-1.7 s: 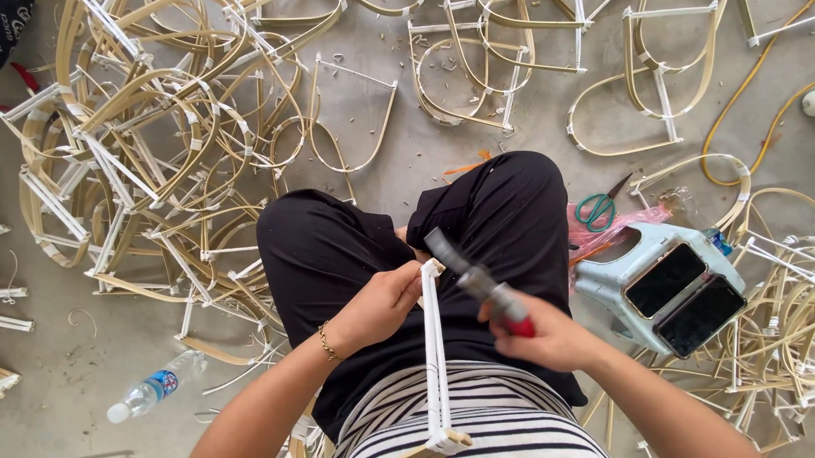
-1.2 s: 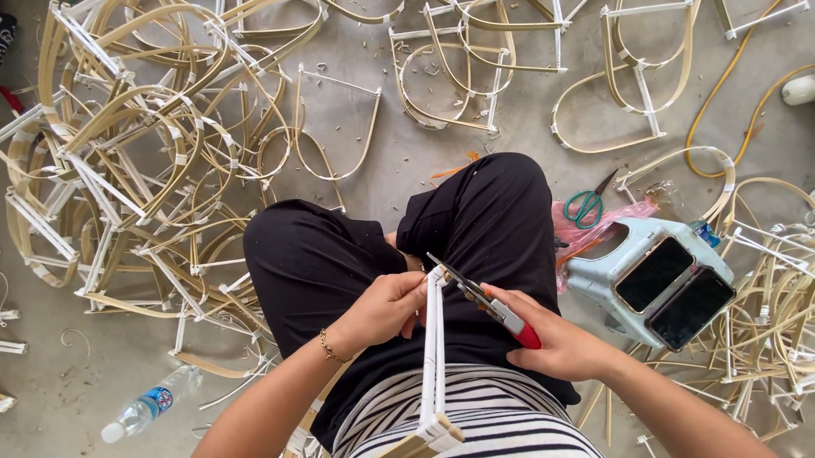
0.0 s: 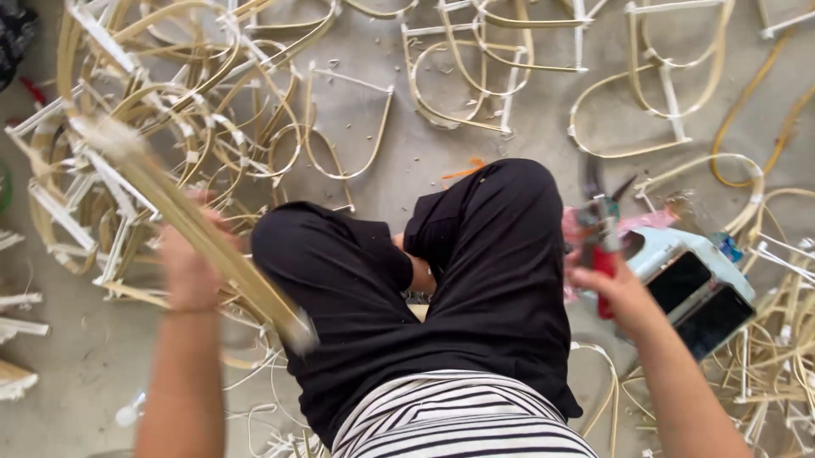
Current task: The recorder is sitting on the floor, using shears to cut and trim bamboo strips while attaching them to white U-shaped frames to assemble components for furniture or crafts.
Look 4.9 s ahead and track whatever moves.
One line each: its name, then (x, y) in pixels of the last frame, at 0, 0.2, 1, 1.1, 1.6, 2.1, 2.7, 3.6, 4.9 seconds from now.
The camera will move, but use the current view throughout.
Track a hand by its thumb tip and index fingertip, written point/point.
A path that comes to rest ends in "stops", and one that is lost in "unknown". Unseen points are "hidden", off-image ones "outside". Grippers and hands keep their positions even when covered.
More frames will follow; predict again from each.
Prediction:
red-handled shears: (599, 235) (592, 231) (553, 234) (553, 234) (553, 234) (553, 234) hidden hidden hidden
U-shaped bamboo frame with white crossbar: (197, 229) (153, 157) stops
U-shaped bamboo frame with white crossbar: (627, 112) (627, 112) (627, 112) (632, 136) (733, 92) (530, 187) (450, 192) (317, 252) (319, 248)
dark gray sanding pad: hidden hidden hidden hidden hidden hidden (589, 208) (382, 221) (406, 146)
left hand: (199, 209)/(205, 195) (171, 239)/(163, 241) (294, 245)/(261, 226) (296, 243)/(262, 226) (423, 223)/(403, 193) (426, 247)/(423, 230) (429, 267)/(431, 237) (389, 277)/(402, 256) (393, 277)/(404, 263)
right hand: (577, 275)/(576, 251) (577, 248)/(592, 230) (556, 182)/(564, 172) (545, 201)/(556, 182) (528, 233)/(531, 214) (614, 223)/(616, 211) (594, 223)/(590, 207) (388, 232)/(397, 208) (401, 153)/(416, 146)

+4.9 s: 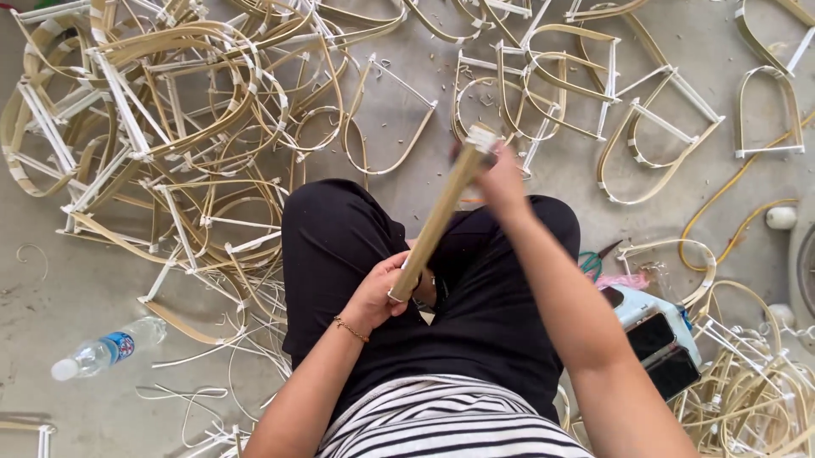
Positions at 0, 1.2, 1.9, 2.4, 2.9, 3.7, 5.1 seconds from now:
U-shaped bamboo frame with white crossbar: (441, 214) (457, 237) (456, 237) (434, 246) (441, 265) (414, 216) (450, 266)
dark gray sanding pad: (471, 155) (499, 169) (450, 217) (441, 224) (428, 253) hidden (603, 266)
left hand: (413, 274)/(426, 263) (419, 285)/(431, 263) (413, 285)/(424, 266) (422, 272)/(431, 265) (418, 271)/(428, 260) (421, 292)/(439, 293) (365, 212)/(382, 188)
right hand: (457, 160)/(469, 159) (473, 193)/(478, 171) (438, 221)/(446, 206) (440, 231)/(437, 220) (425, 255)/(420, 244) (589, 254)/(607, 237) unknown

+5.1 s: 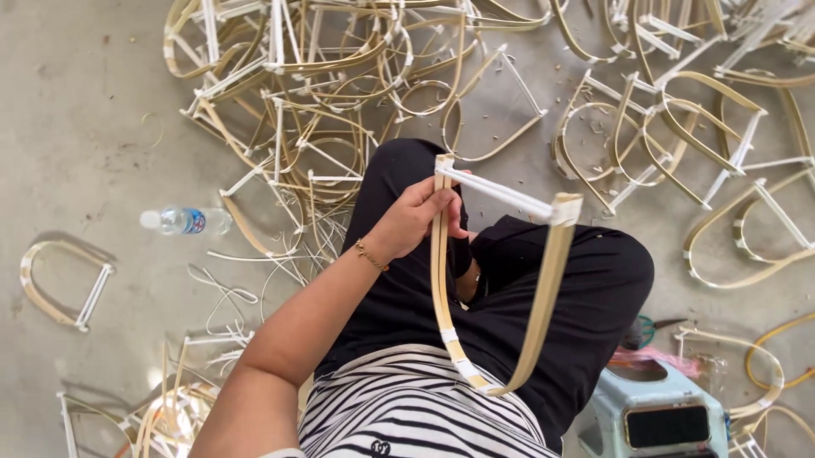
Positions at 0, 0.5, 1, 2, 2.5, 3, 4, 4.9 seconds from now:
U-shaped bamboo frame with white crossbar: (499, 274) (406, 71) (332, 30) stops
U-shaped bamboo frame with white crossbar: (609, 153) (609, 153) (609, 153) (609, 153) (609, 153) (609, 153) (628, 177) (519, 290)
left hand: (448, 190)/(469, 177) (327, 99)/(336, 107) (438, 183)/(422, 150) (538, 436)/(570, 440) (555, 407)/(570, 424) (526, 207)/(535, 201) (518, 190)/(517, 178) (495, 228)/(506, 207)

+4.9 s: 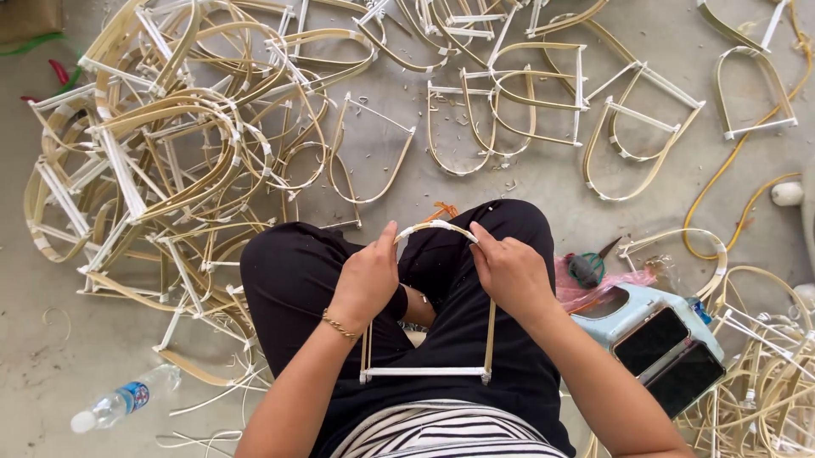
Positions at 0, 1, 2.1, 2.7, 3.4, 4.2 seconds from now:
U-shaped bamboo frame with white crossbar: (429, 299) (458, 330) (468, 306) (460, 303) (446, 280) (534, 294)
left hand: (395, 250)/(396, 227) (428, 328)/(426, 312) (427, 293)/(397, 251) (394, 266)/(399, 258) (390, 228)/(398, 214) (492, 272)/(489, 231)
right hand: (471, 250)/(473, 227) (496, 330)/(485, 305) (558, 262)/(525, 247) (560, 321)/(530, 304) (531, 329)/(517, 306) (579, 266)/(588, 260)

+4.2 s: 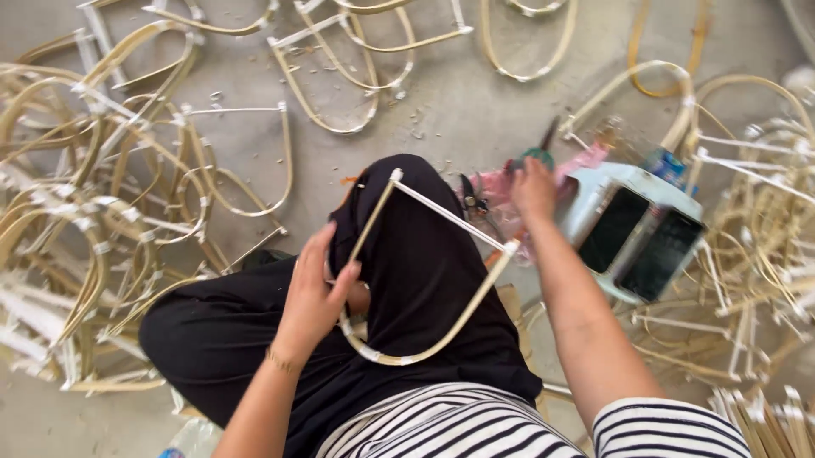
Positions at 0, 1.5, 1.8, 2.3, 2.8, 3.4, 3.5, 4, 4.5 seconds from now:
U-shaped bamboo frame with white crossbar: (420, 270) (288, 279) (292, 258) (290, 249) (275, 247) (245, 278) (236, 315) (305, 275) (315, 265)
dark gray sanding pad: (525, 168) (289, 192) (279, 297) (273, 202) (278, 269) (292, 304) (288, 309) (283, 296) (267, 223)
left hand: (361, 269)/(337, 227) (293, 346)/(303, 318) (293, 323)/(304, 310) (296, 316)/(308, 298) (277, 317)/(282, 288) (300, 387)/(273, 374) (285, 418)/(270, 387) (295, 333)/(309, 301) (296, 326)/(308, 303)
right hand: (518, 169)/(527, 157) (272, 244)/(280, 196) (275, 298)/(275, 281) (262, 231)/(262, 186) (286, 284)/(285, 273) (288, 290)/(293, 293) (285, 298)/(293, 302) (287, 286)/(293, 286) (255, 234)/(266, 195)

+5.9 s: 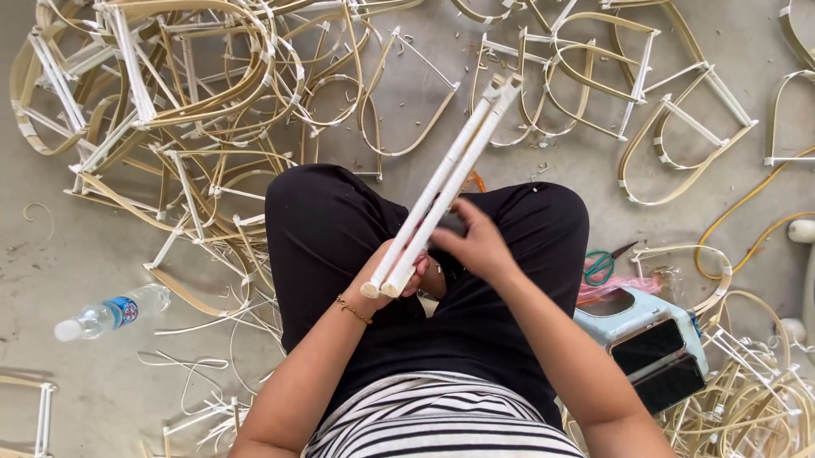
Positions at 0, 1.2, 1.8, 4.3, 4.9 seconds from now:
red-handled shears: hidden (616, 285) hidden hidden (555, 314)
U-shaped bamboo frame with white crossbar: (439, 191) (489, 348) (520, 281) (349, 262) (478, 366)
dark gray sanding pad: (448, 226) (590, 295) stops
left hand: (415, 244)/(428, 245) (467, 287)/(475, 299) (465, 257)/(478, 210) (408, 222)/(422, 213) (472, 289)/(489, 275)
right hand: (438, 226)/(437, 208) (584, 291)/(540, 293) (577, 268)/(543, 303) (551, 279)/(543, 274) (543, 371)/(528, 341)

